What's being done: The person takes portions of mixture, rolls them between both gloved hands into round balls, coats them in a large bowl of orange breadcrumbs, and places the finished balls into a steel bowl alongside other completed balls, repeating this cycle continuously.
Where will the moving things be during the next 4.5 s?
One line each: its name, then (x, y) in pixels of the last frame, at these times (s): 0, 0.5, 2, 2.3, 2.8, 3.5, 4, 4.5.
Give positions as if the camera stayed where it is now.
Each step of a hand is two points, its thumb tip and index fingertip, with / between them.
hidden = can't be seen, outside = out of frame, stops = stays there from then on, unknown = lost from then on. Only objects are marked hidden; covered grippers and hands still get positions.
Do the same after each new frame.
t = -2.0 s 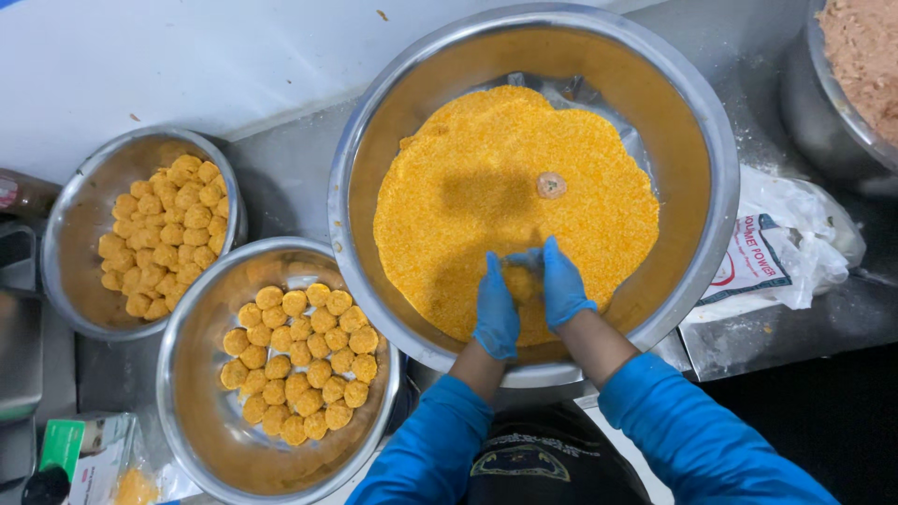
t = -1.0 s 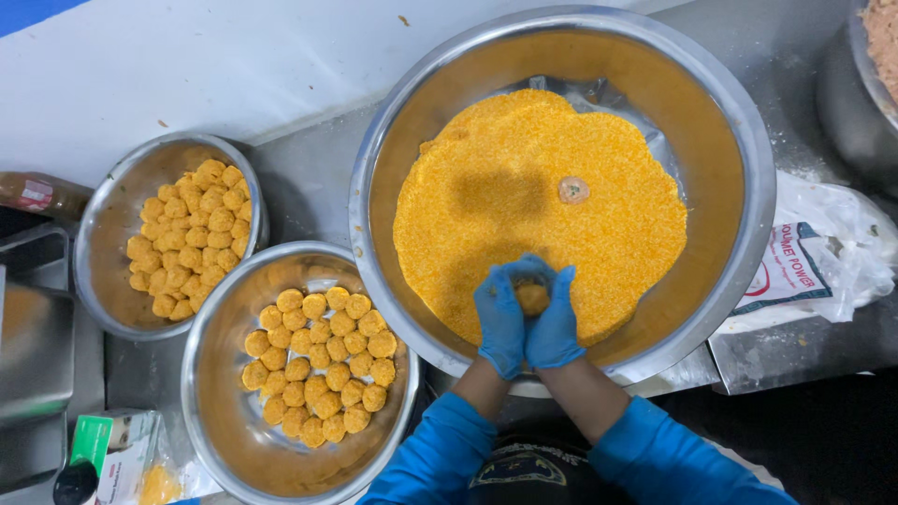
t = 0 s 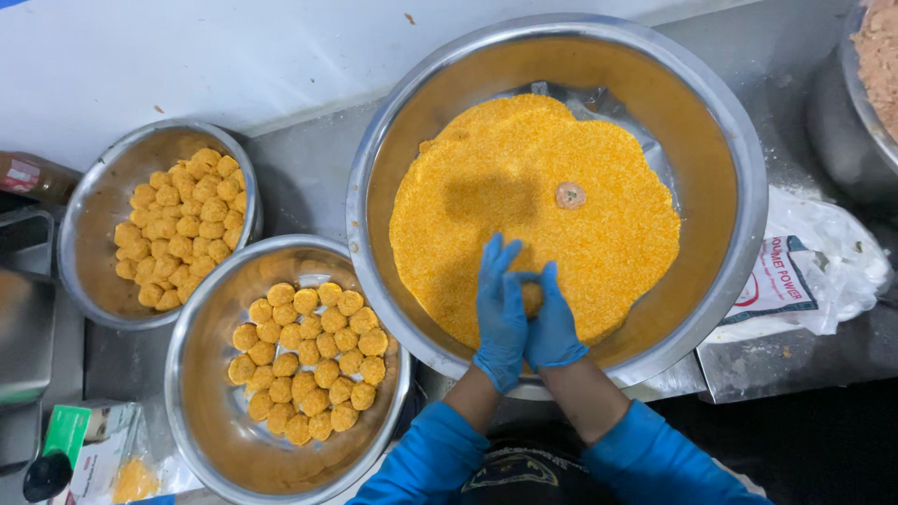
breadcrumb-coated mixture ball: (530, 297) (515, 297) (520, 297) (510, 297) (547, 292) (538, 298) (526, 289) (522, 287)
left hand: (499, 272)/(521, 261) (484, 274)/(509, 262) (476, 275)/(511, 268) (473, 276)/(520, 274) (512, 272)/(539, 256) (498, 266)/(534, 252) (494, 262)/(530, 253) (493, 258)/(523, 243)
right hand: (550, 265)/(514, 269) (536, 265)/(508, 275) (552, 269)/(518, 275) (553, 284)/(522, 275) (578, 270)/(545, 263) (560, 263)/(537, 254) (542, 265)/(528, 257) (530, 269)/(524, 270)

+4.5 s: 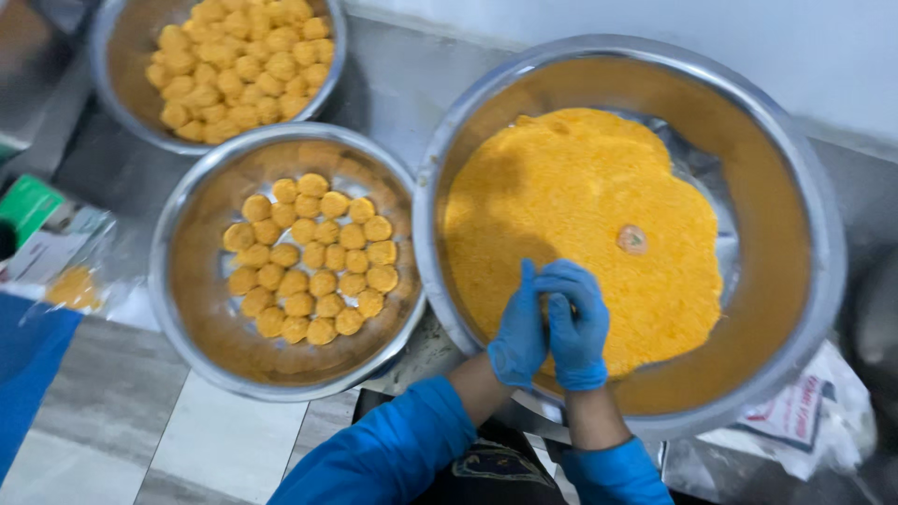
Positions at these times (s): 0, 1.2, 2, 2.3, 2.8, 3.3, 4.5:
breadcrumb-coated mixture ball: (544, 307) (361, 193) hidden hidden hidden hidden hidden
breadcrumb-coated mixture ball: (631, 240) (631, 240) (631, 240) (641, 241) (657, 242) hidden (570, 315)
left hand: (530, 267)/(563, 268) (340, 186)/(370, 181) (544, 277)/(538, 259) (536, 265)/(532, 249) (546, 275)/(545, 263) (513, 292)/(519, 296) (534, 278)/(554, 291)
right hand: (564, 296)/(556, 293) (611, 283)/(591, 273) (556, 274)/(548, 269) (614, 264)/(612, 260) (627, 232)/(631, 235) (549, 271)/(563, 253) (586, 304)/(550, 280)

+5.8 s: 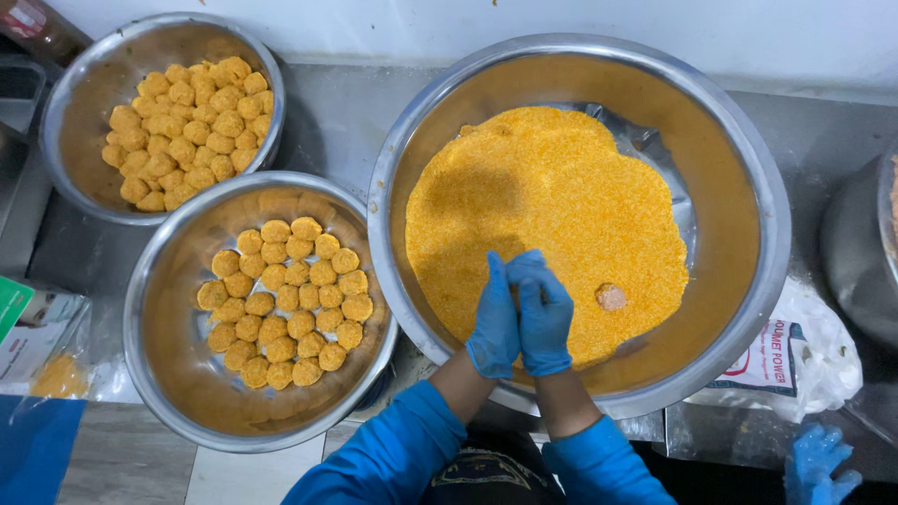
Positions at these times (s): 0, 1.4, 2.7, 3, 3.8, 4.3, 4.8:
left hand: (493, 258)/(534, 263) (559, 215)/(582, 224) (512, 275)/(543, 268) (513, 260)/(556, 273) (527, 277)/(551, 259) (532, 281)/(560, 274) (530, 259)/(558, 260)
right hand: (542, 281)/(526, 277) (566, 207)/(561, 197) (579, 284)/(543, 280) (574, 299)/(556, 277) (588, 280)/(560, 288) (597, 279)/(559, 271) (599, 271)/(557, 260)

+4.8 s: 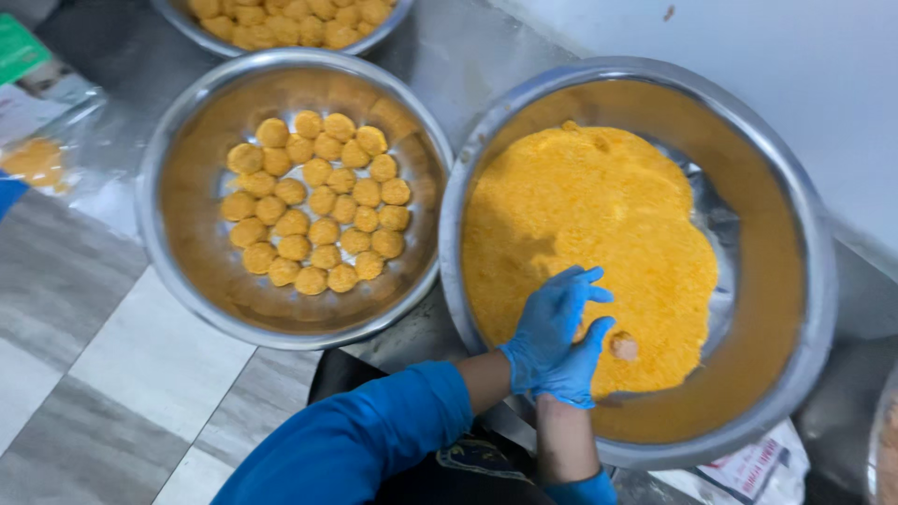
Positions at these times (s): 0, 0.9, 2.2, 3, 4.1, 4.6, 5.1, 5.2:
breadcrumb-coated mixture ball: hidden (390, 207) (396, 177) stops
breadcrumb-coated mixture ball: (623, 346) (623, 346) (623, 346) hidden (567, 336) (567, 327) (567, 327) (575, 336)
left hand: (574, 286)/(593, 299) (379, 180)/(394, 182) (503, 312)/(498, 289) (562, 329)/(563, 328) (554, 300)/(565, 321) (551, 289)/(567, 312) (545, 281)/(566, 308) (563, 291)/(574, 317)
right hand: (618, 325)/(584, 296) (587, 313)/(564, 304) (515, 353)/(517, 339) (568, 345)/(557, 342) (589, 353)/(559, 322) (591, 342)/(571, 316) (603, 345)/(579, 314) (604, 348)/(580, 313)

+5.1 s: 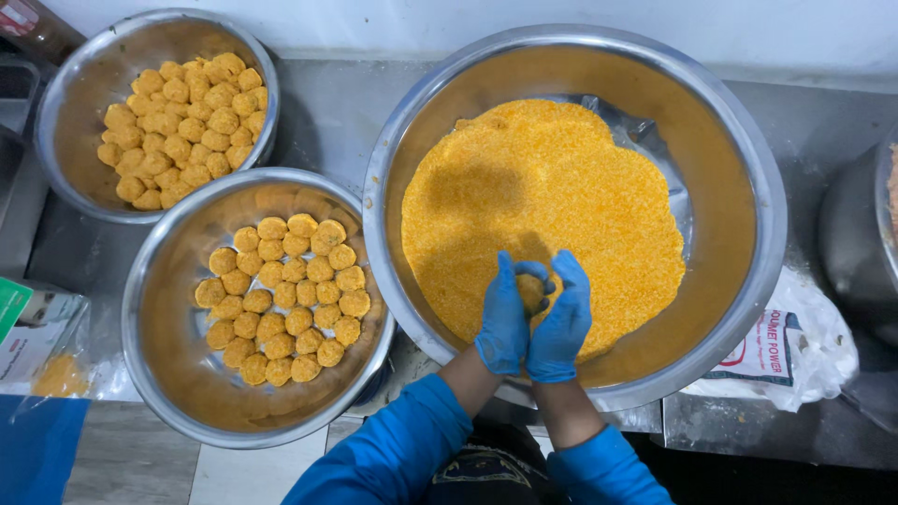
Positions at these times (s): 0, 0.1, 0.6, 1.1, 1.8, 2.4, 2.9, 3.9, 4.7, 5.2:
breadcrumb-coated mixture ball: (529, 292) (542, 296) (551, 295) (552, 293) (536, 302) (524, 311) (519, 312) (530, 308) (530, 306) (536, 281)
left hand: (507, 258)/(539, 272) (520, 261)/(547, 278) (523, 256)/(555, 271) (529, 257)/(557, 272) (505, 274)/(535, 263) (508, 280)/(527, 271) (500, 273)/(530, 274) (508, 278)/(536, 281) (503, 266)/(541, 283) (506, 247)/(537, 255)
right hand: (577, 291)/(550, 273) (589, 291)/(554, 271) (588, 285)/(565, 265) (586, 284)/(560, 268) (571, 276)/(538, 272) (540, 281)/(516, 279) (540, 287)/(514, 284) (562, 287)/(525, 278) (575, 291)/(552, 271) (549, 293)/(536, 277)

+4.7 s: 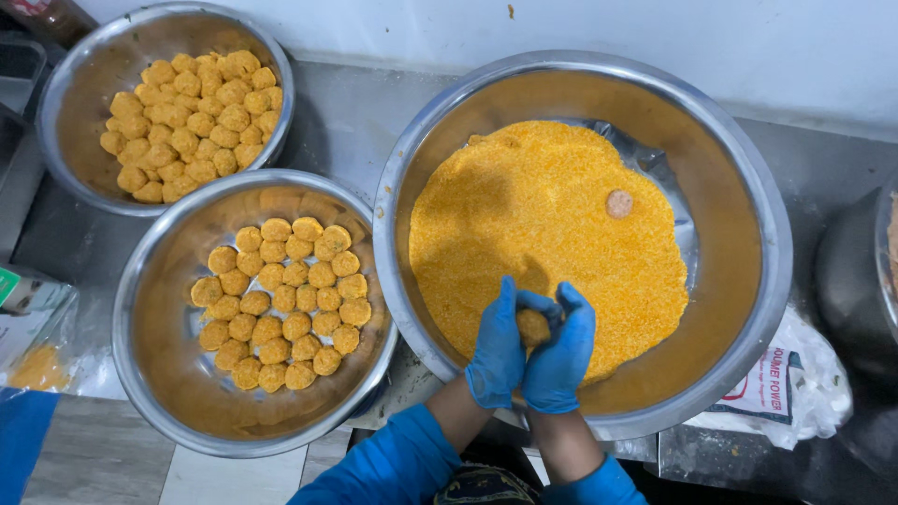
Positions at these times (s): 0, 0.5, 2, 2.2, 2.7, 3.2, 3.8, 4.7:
breadcrumb-coated mixture ball: (532, 327) (534, 306) hidden hidden hidden hidden hidden hidden
breadcrumb-coated mixture ball: (619, 203) (619, 203) (619, 203) (619, 203) hidden hidden (547, 246) (526, 313)
left hand: (509, 286)/(545, 306) (512, 267)/(543, 277) (520, 269)/(519, 263) (514, 264)/(516, 257) (510, 251)/(508, 240) (502, 300)/(508, 298) (484, 280)/(505, 286) (497, 276)/(522, 285)
right hand: (580, 317)/(558, 294) (559, 318)/(544, 300) (526, 275)/(532, 284) (540, 271)/(527, 268) (525, 249)/(542, 250) (588, 201)/(621, 192) (539, 257)/(531, 246) (554, 311)/(524, 288)

